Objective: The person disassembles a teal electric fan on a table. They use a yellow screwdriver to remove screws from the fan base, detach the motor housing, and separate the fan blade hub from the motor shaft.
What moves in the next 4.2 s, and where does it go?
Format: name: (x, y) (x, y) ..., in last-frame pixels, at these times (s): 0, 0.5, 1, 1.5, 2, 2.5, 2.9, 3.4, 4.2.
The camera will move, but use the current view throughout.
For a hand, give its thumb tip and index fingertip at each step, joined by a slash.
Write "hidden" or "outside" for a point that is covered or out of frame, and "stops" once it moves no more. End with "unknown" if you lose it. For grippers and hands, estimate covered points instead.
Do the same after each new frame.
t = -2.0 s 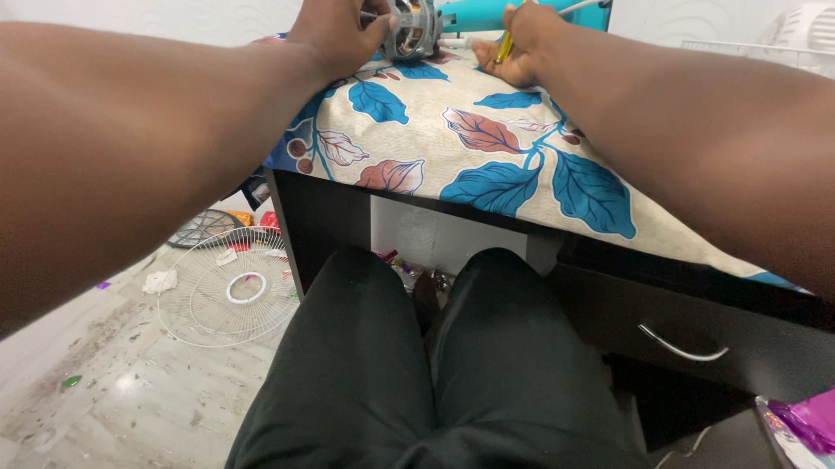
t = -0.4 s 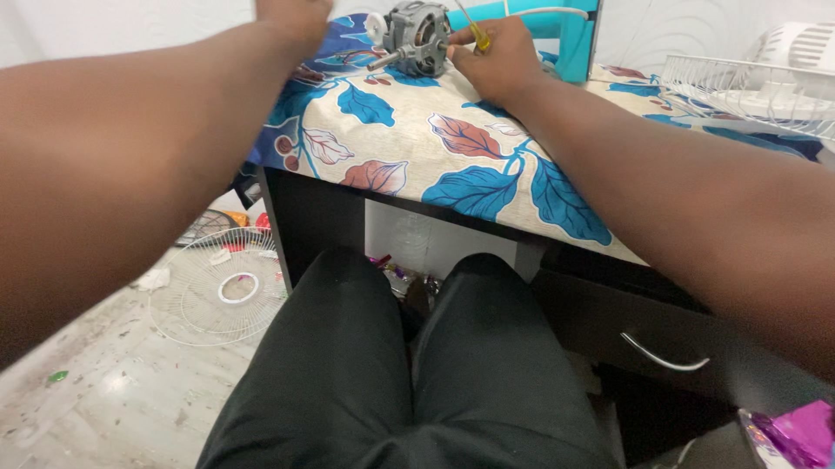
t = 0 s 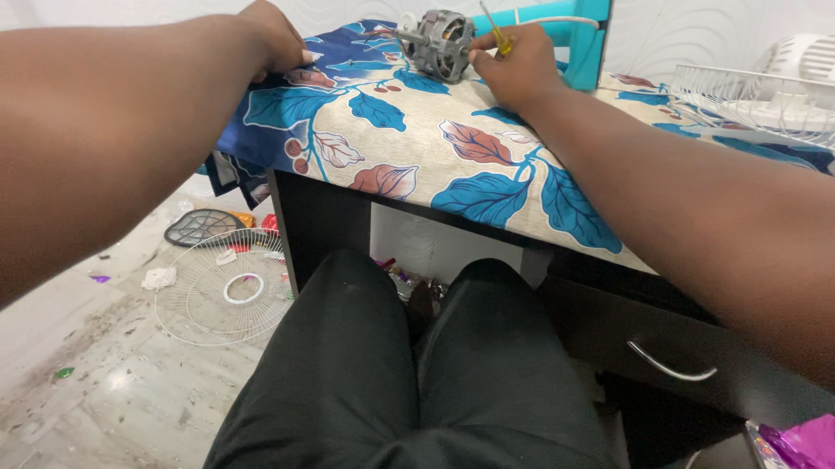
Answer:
yellow screwdriver: (500, 39) (510, 36) (512, 34) (511, 37) (513, 35) (513, 36) (513, 37) (515, 35) (561, 53)
left hand: (310, 58)/(295, 61) (316, 56)/(311, 52) (334, 54)/(348, 51) (318, 58)/(331, 50) (316, 72)/(318, 63) (321, 80)/(314, 71) (353, 51)/(345, 48) (455, 80)/(449, 77) (453, 99)/(446, 86)
right hand: (473, 56)/(477, 49) (477, 52)/(485, 50) (479, 52)/(486, 50) (478, 53)/(486, 52) (480, 52)/(486, 50) (478, 53)/(486, 53) (478, 53)/(486, 53) (482, 52)/(488, 57) (529, 51)/(534, 69)

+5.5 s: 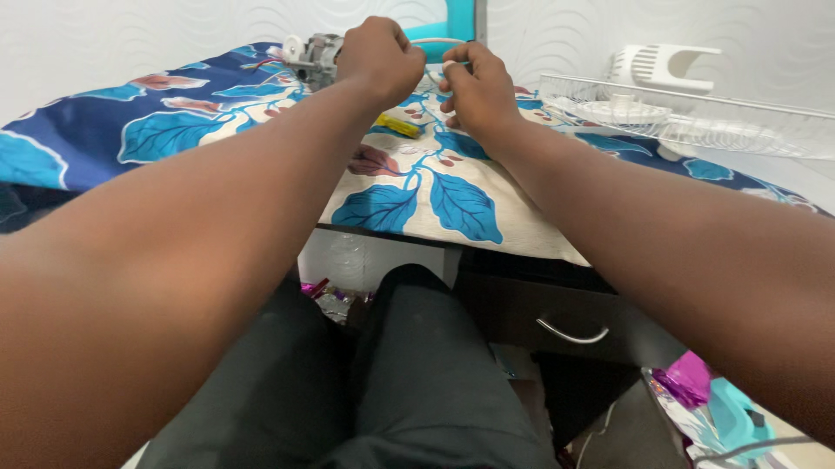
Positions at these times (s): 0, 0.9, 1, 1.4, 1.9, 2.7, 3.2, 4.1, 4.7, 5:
grey metal fan motor: (321, 60) (321, 60) (321, 60) (321, 60) (321, 60) (321, 60) (321, 60) (344, 69) (334, 54) (332, 53)
round white slotted motor cover: (618, 111) (618, 111) (618, 111) (612, 104) (609, 107) (575, 28) (441, 28) (392, 68) (391, 75) (385, 74)
left hand: (411, 53)/(401, 58) (592, 58)/(578, 61) (598, 63)/(585, 65) (608, 77)/(597, 81) (553, 109)/(575, 70) (560, 45)/(553, 43) (417, 22)/(411, 11) (332, 66)/(325, 46) (337, 54)/(289, 46) (333, 47)/(297, 50)
right hand: (448, 67)/(444, 62) (637, 56)/(637, 57) (653, 50)/(655, 58) (645, 90)/(672, 80) (638, 93)/(658, 87) (596, 33)/(602, 37) (468, 10)/(477, 4) (420, 81)/(431, 65) stops

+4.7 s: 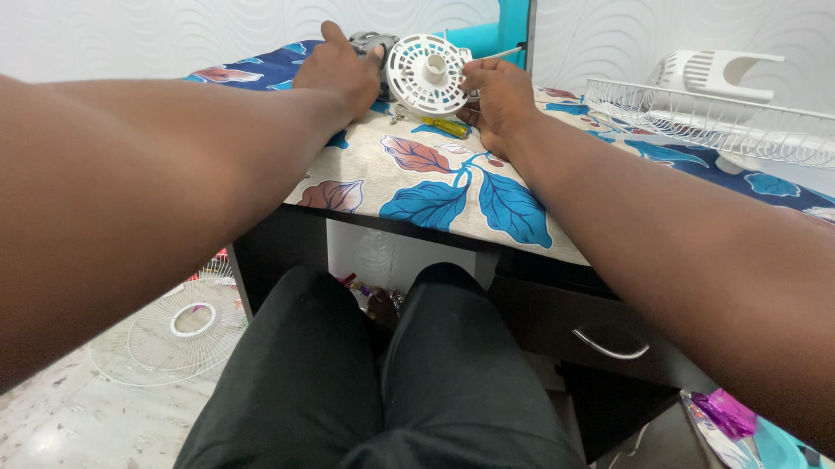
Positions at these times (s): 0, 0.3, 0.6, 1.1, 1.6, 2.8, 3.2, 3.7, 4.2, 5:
grey metal fan motor: (373, 52) (371, 52) (371, 65) (373, 70) hidden hidden hidden hidden hidden hidden
round white slotted motor cover: (428, 74) (422, 73) (418, 62) (420, 66) (412, 81) (402, 61) (400, 60) (403, 59) (402, 59) (410, 75)
left hand: (378, 51)/(332, 43) (373, 45)/(339, 47) (376, 39)/(349, 52) (377, 48)/(356, 57) (353, 21)/(352, 47) (355, 9)/(363, 78) (354, 6)/(360, 78) (374, 23)/(373, 71) (375, 28)/(363, 53) (400, 43)/(375, 53)
right hand: (463, 82)/(467, 67) (460, 81)/(463, 64) (450, 83)/(454, 57) (446, 85)/(461, 47) (440, 97)/(446, 39) (438, 92)/(446, 53) (421, 91)/(440, 55) (424, 77)/(422, 92) (412, 101)/(443, 23) (433, 74)/(452, 57)

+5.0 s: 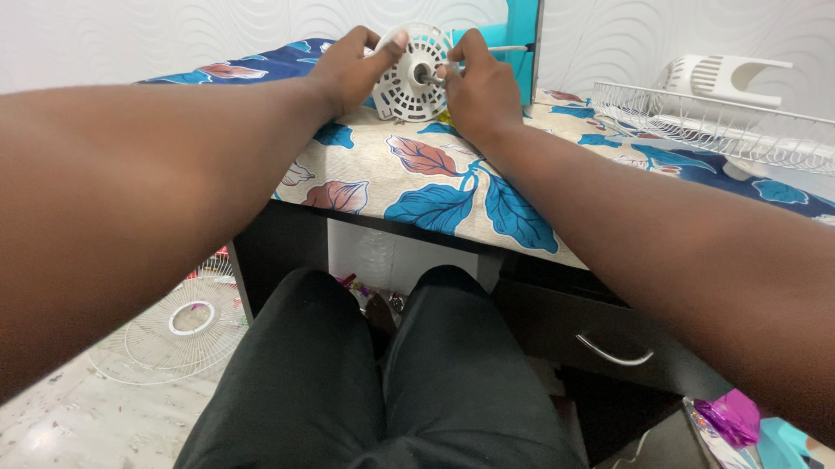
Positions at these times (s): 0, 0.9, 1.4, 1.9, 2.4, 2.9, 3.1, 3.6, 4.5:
round white slotted motor cover: (415, 73) (415, 70) (413, 69) (416, 66) (410, 62) stops
left hand: (406, 40)/(380, 50) (407, 54)/(389, 63) (375, 24)/(364, 52) (372, 9)/(364, 86) (360, 3)/(371, 70) (402, 49)/(367, 89) (402, 46)/(366, 89) (400, 51)/(392, 54) (402, 44)/(366, 87)
right hand: (438, 72)/(458, 56) (447, 60)/(458, 53) (450, 57)/(461, 51) (452, 59)/(465, 53) (413, 86)/(449, 40) (415, 86)/(453, 42) (417, 86)/(452, 44) (424, 77)/(452, 35) (426, 82)/(450, 36)

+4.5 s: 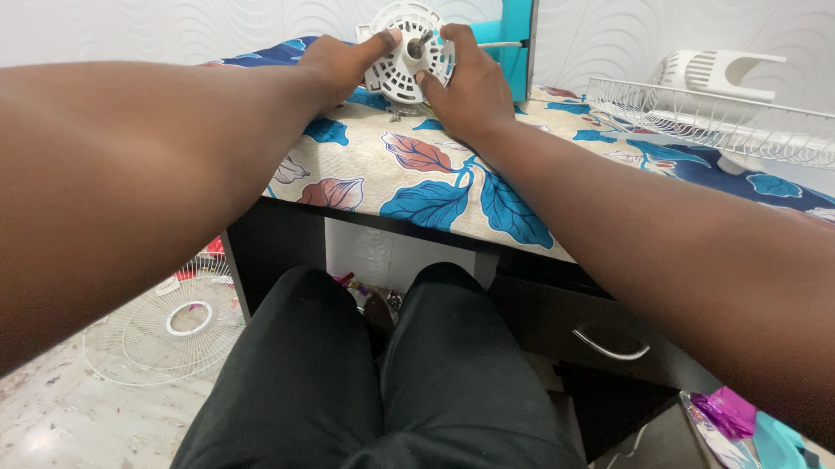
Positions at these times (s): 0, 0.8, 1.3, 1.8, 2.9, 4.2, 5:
left hand: (397, 39)/(362, 83) (396, 37)/(361, 82) (390, 30)/(347, 76) (391, 29)/(344, 69) (400, 43)/(351, 82) (397, 43)/(351, 76) (391, 43)/(372, 69)
right hand: (422, 77)/(446, 31) (424, 79)/(446, 26) (418, 93)/(424, 90) (412, 120)/(402, 111) (441, 63)/(446, 56) (437, 52)/(445, 46) (446, 32)/(458, 30)

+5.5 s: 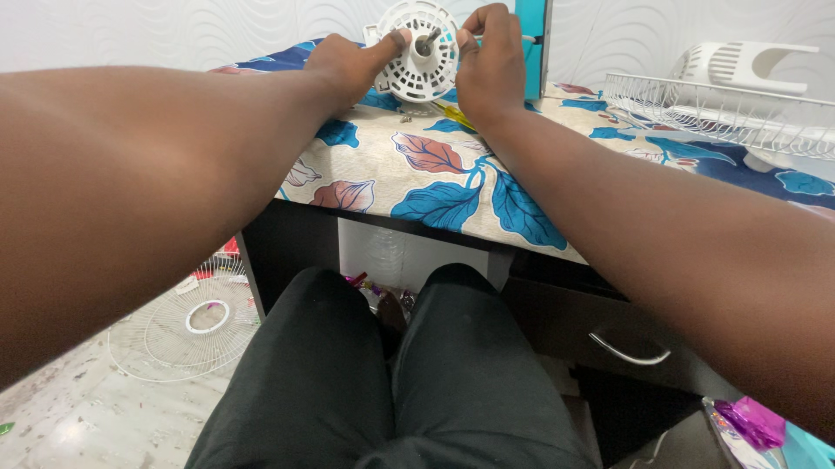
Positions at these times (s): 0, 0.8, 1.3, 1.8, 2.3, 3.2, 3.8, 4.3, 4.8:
right hand: (462, 33)/(473, 28) (445, 48)/(452, 45) (443, 51)/(452, 48) (441, 56)/(448, 52) (441, 60)/(447, 52) (440, 56)/(451, 48) (444, 57)/(452, 40) (443, 55)/(450, 43) (443, 51)/(449, 40)

